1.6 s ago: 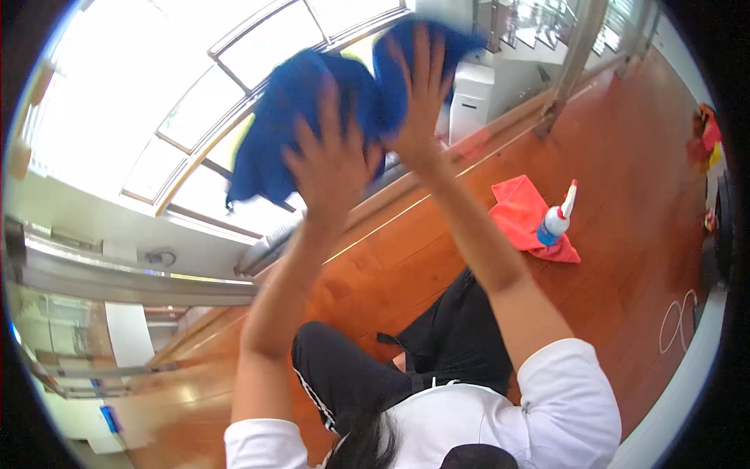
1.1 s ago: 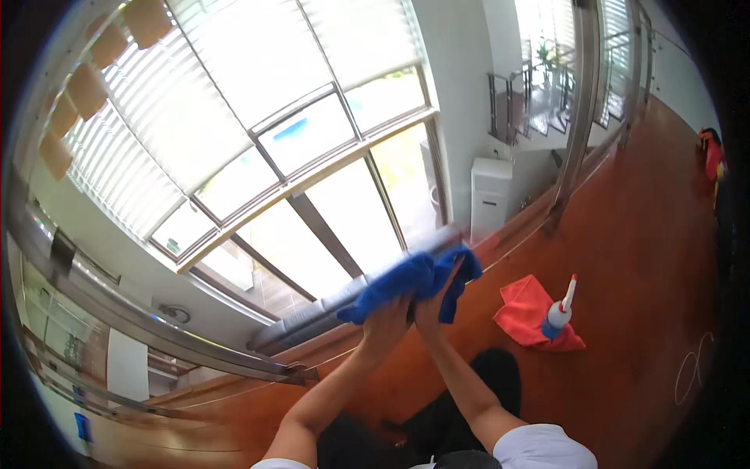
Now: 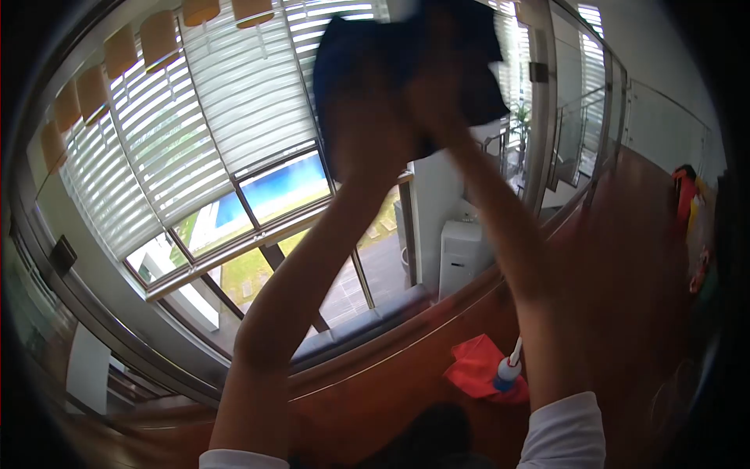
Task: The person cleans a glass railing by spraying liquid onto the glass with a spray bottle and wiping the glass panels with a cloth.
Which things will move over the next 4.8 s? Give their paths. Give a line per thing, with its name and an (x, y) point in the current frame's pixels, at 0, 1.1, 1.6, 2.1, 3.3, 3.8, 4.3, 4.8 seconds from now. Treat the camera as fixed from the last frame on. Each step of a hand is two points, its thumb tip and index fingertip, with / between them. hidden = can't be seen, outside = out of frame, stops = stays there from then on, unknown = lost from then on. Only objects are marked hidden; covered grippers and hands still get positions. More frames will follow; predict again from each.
blue cloth: (404, 64) (479, 37) (465, 291) (470, 123) (488, 250) (459, 206) (475, 273) (486, 288)
left hand: (394, 109)/(369, 67) (479, 49)/(469, 14) (449, 314)/(460, 293) (471, 136)/(475, 103) (477, 286)/(476, 255) (443, 250)/(433, 214) (403, 282)/(400, 246) (389, 258)/(379, 214)
right hand: (396, 62)/(417, 26) (505, 36)/(507, 29) (474, 273)/(482, 259) (476, 86)/(509, 72) (503, 229)/(515, 220) (431, 212)/(457, 190) (467, 258)/(485, 246) (490, 259)/(504, 253)

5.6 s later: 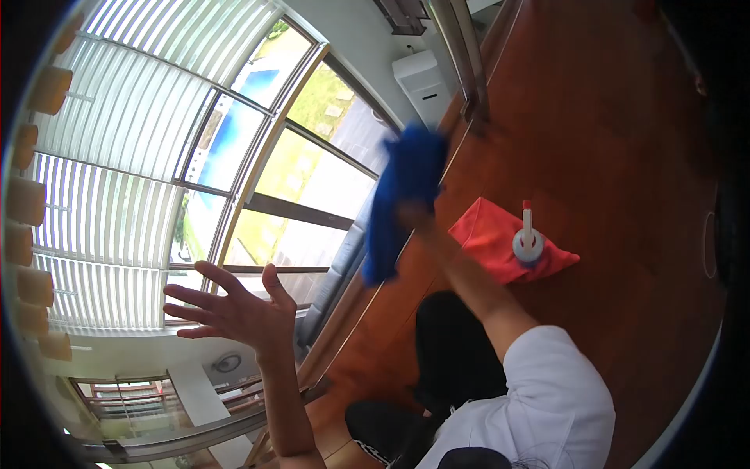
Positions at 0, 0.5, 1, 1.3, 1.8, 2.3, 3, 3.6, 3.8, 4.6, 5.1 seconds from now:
blue cloth: (404, 188) (307, 176) (139, 239) (105, 57) hidden (72, 349) hidden (110, 424) (88, 387) (81, 387) hidden
left hand: (269, 265)/(195, 259) (266, 267)/(201, 261) (292, 280)/(246, 257) (205, 383)/(167, 388) (181, 397)/(150, 403) (182, 396)/(151, 404) (186, 392)/(153, 402) (180, 386)/(147, 393) (180, 391)/(149, 399) (183, 395)/(151, 401) (179, 389)/(146, 395)
right hand: (373, 191)/(369, 169) (286, 213)/(253, 193) (142, 273)/(109, 262) unknown

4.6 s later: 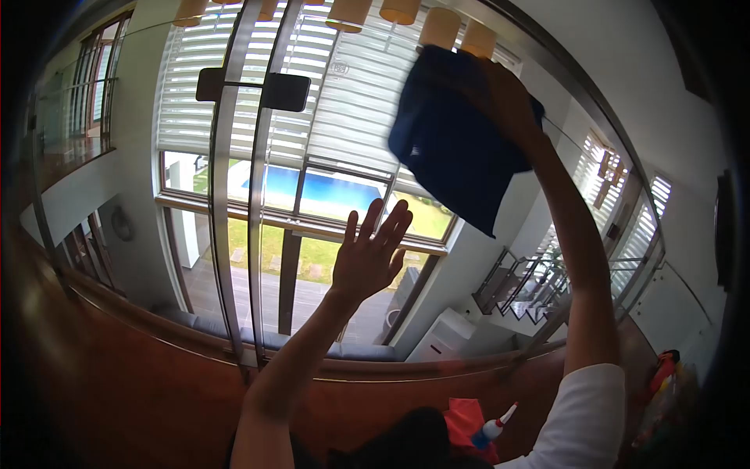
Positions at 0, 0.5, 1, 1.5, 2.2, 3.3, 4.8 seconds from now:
blue cloth: (459, 135) (597, 143) (440, 74) (293, 151) (296, 367) (286, 363) (335, 356)
left hand: (401, 251)/(409, 213) (401, 246)/(410, 207) (398, 247)/(407, 210) (250, 336)/(248, 326) (267, 373)/(268, 374) (266, 363)/(273, 354) (304, 360)/(299, 346)
right hand: (454, 90)/(463, 59) (580, 129)/(587, 127) (447, 109)/(443, 80) (313, 175)/(298, 158) (287, 366)/(291, 364) (428, 377)/(426, 372) (362, 357)/(344, 349)

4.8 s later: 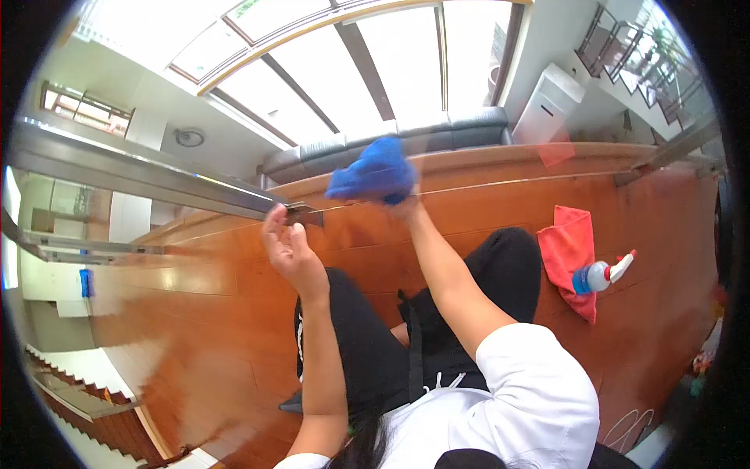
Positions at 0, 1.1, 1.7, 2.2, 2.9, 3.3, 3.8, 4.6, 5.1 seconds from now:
blue cloth: (375, 176) (565, 158) (559, 154) (703, 157) (638, 153) hidden hidden (132, 219) (294, 179)
left hand: (292, 228)/(282, 211) (552, 28)/outside (571, 19)/outside (564, 22)/outside (535, 33)/outside (556, 62)/(600, 2) (518, 167)/(527, 115) (179, 195)/(150, 175) (305, 180)/(296, 157)
right hand: (414, 167)/(386, 160) (589, 168)/(581, 147) (584, 162)/(569, 145) unknown

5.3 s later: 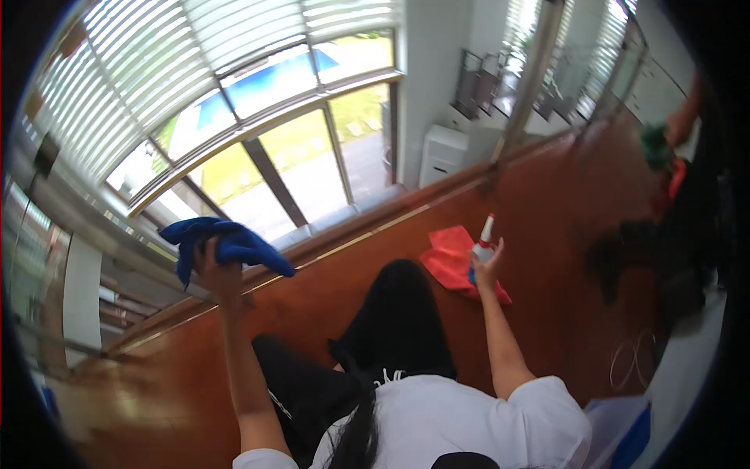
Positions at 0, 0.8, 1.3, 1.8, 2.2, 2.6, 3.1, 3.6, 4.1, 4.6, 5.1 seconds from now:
blue cloth: (223, 244) (227, 273) (207, 224) (198, 153) (210, 242) (202, 244) (263, 212) (256, 150) (371, 187) (340, 279) (362, 277)
spray bottle: (482, 254) (448, 247) (491, 270) (446, 238) (300, 215) (326, 241) (452, 158) (472, 235) (485, 251) (476, 262) (476, 262)
left hand: (230, 247)/(217, 233) (216, 269)/(210, 259) (189, 232)/(176, 229) (247, 189)/(231, 144) (230, 237)/(200, 226) (217, 232)/(181, 230) (287, 204)/(245, 191) (306, 147)/(261, 115) (373, 206)/(365, 179) (295, 206)/(319, 210) (282, 256)/(271, 230)
right hand: (470, 252)/(499, 237) (454, 262)/(458, 238) (480, 275)/(490, 259) (440, 219)/(453, 197) (273, 210)/(275, 187) (303, 242)/(300, 220) (445, 144)/(448, 129) (469, 223)/(475, 207) (482, 244)/(492, 218) (398, 210)/(366, 225) (427, 210)/(396, 224)

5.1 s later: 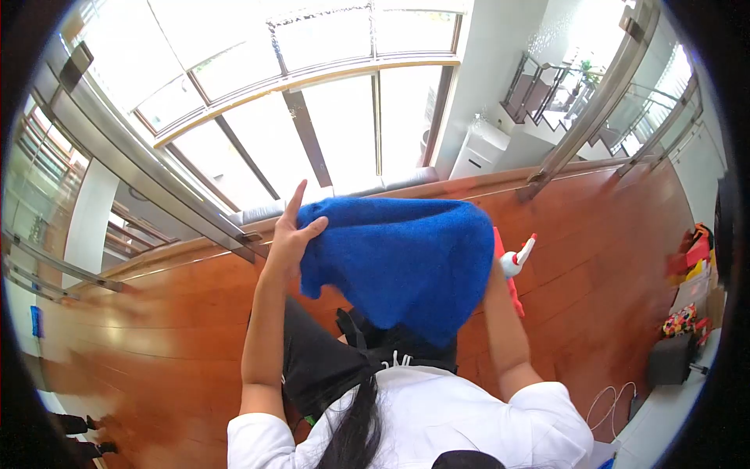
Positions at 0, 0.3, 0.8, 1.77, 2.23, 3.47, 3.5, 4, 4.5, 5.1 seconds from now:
blue cloth: (398, 258) (368, 245) (263, 26) (328, 166) outside (539, 42) (526, 71) (475, 128) outside (582, 8)
left hand: (326, 220)/(316, 190) (297, 260)/(288, 232) (119, 25)/(82, 51) (331, 182)/(297, 155) unknown
right hand: (474, 206)/(440, 213) (457, 210)/(445, 214) outside (337, 181)/(328, 157) unknown

